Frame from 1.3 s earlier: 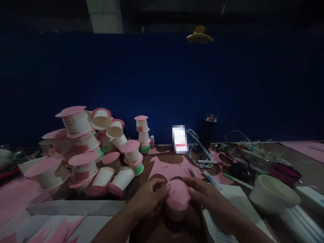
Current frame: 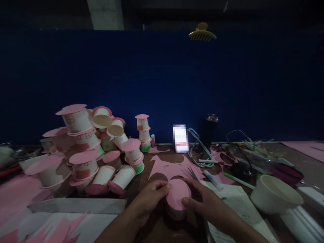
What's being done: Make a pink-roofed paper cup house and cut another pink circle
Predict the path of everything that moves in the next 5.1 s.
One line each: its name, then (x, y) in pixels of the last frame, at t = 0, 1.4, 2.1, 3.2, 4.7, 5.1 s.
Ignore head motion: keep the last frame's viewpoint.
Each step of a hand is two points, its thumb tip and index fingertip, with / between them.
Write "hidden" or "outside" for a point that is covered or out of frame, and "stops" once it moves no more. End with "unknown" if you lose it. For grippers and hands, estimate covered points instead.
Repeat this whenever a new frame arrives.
left hand: (174, 184)/(172, 187) (172, 177)/(171, 188) (176, 194)/(181, 182) (176, 194)/(179, 184) (171, 191)/(174, 178) (173, 191)/(175, 182)
right hand: (183, 198)/(180, 179) (182, 199)/(179, 180) (178, 204)/(175, 178) (178, 205)/(174, 181) (186, 192)/(178, 177) (183, 196)/(176, 181)

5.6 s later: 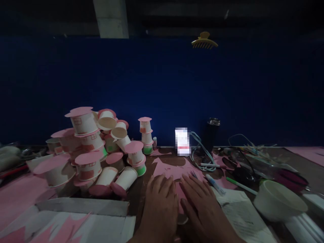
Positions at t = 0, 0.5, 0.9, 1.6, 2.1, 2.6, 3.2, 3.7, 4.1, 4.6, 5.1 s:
paper cup house with pink circle roof: (180, 201) (181, 201) (181, 200) (181, 200) (179, 200) (181, 200) (181, 200) (180, 197) (177, 189) (162, 167) (104, 144)
left hand: (174, 195)/(178, 184) (176, 195)/(177, 183) (176, 197)/(177, 185) (170, 191)/(173, 176) (176, 196)/(177, 183) (174, 195)/(175, 177) (176, 195)/(176, 179) (178, 218)/(164, 167) (170, 205)/(164, 166) (166, 176)/(145, 151) (114, 150)/(80, 137)
right hand: (185, 199)/(179, 182) (185, 199)/(180, 181) (185, 200)/(180, 183) (191, 192)/(186, 176) (187, 200)/(179, 183) (188, 198)/(185, 177) (184, 200)/(180, 180) (183, 210)/(195, 169) (184, 210)/(193, 171) (185, 202)/(194, 169) (186, 195)/(193, 169)

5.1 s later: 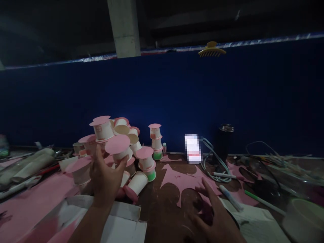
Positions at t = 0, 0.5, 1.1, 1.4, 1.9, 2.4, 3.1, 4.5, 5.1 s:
paper cup house with pink circle roof: (119, 149) (128, 152) (130, 152) (128, 153) (127, 154) (127, 156) (129, 159) stops
pink paper sheet with circular cutouts: (186, 180) (186, 180) (186, 180) (186, 180) (186, 180) (186, 180) (186, 180) (188, 179) (199, 181)
left hand: (127, 156)/(101, 143) (130, 158)/(113, 147) (133, 156)/(117, 144) (130, 158)/(114, 145) (130, 158)/(115, 144) (130, 159)/(118, 144) (125, 169)/(121, 153) (177, 189)/(179, 192) (186, 191)/(190, 188)
right hand: (197, 205)/(203, 178) (197, 204)/(203, 180) (197, 204)/(201, 181) (197, 206)/(201, 183) (197, 204)/(201, 182) (198, 205)/(201, 182) (201, 200)/(204, 179) (203, 202)/(199, 187) (203, 197)/(212, 176)

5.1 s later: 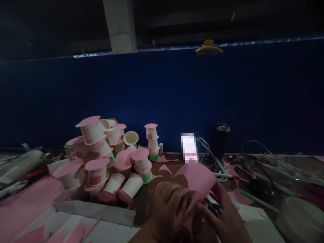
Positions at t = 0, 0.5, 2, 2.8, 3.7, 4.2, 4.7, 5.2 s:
paper cup house with pink roof and red window: (131, 139) (131, 139) (131, 139) (131, 139) (133, 137) (134, 132) (195, 184) (195, 186)
pink paper sheet with circular cutouts: (196, 183) (208, 186) (185, 191) (192, 209) stops
black-handled scissors: (213, 202) hidden (217, 177) (209, 188) (206, 189) (206, 190) (215, 192) (217, 195)
left hand: (182, 194)/(187, 190) (178, 177)/(191, 196) (177, 177)/(169, 183) (158, 167)/(154, 154) (134, 133)/(134, 129) (130, 128)/(130, 129) (179, 199)/(185, 204) (187, 207)/(190, 208)
right hand: (200, 199)/(209, 177) (205, 200)/(207, 186) (220, 185)/(217, 175) (210, 191)/(206, 178) (208, 195)/(203, 181) (207, 197)/(203, 183) (211, 187)/(204, 185) (207, 192)/(205, 189)

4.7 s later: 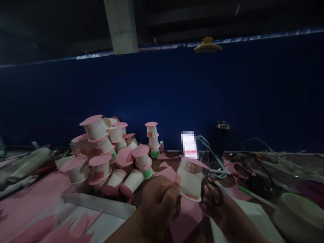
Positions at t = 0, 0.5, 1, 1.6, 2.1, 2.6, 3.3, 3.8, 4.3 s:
paper cup house with pink roof and red window: (191, 179) (192, 181) (188, 185) (166, 169) (178, 181) (176, 180) (165, 169) (173, 176) (175, 179)
black-handled scissors: (209, 185) (211, 188) (201, 182) (216, 177) (218, 184) (206, 191) (206, 194) stops
left hand: (175, 192)/(180, 196) (184, 200)/(187, 201) (192, 200)/(183, 174) (170, 174)/(163, 165) (181, 188)/(174, 174) (180, 186)/(172, 175) (170, 175)/(163, 168) (173, 182)/(167, 170) (174, 185)/(170, 175)
right hand: (207, 182)/(201, 181) (204, 187)/(202, 185) (201, 187)/(195, 184) (211, 181)/(211, 173) (218, 190)/(217, 186) (218, 207)/(212, 202) (215, 187)/(212, 181) unknown

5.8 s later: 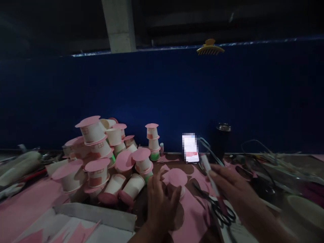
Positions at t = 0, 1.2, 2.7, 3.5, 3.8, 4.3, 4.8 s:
white marker pen: (211, 175) (220, 189) (221, 193) (216, 194) (209, 193) (198, 196) (192, 197)
left hand: (177, 186)/(165, 171) (193, 206)/(189, 218) (184, 190)/(167, 168) (179, 186)/(171, 175) (179, 186)/(172, 176) stops
right hand: (209, 170)/(203, 168) (218, 183)/(221, 197) (213, 188)/(211, 197) (206, 189)/(203, 193) (198, 189)/(195, 190) (189, 194)/(187, 196) (184, 195)/(183, 198)

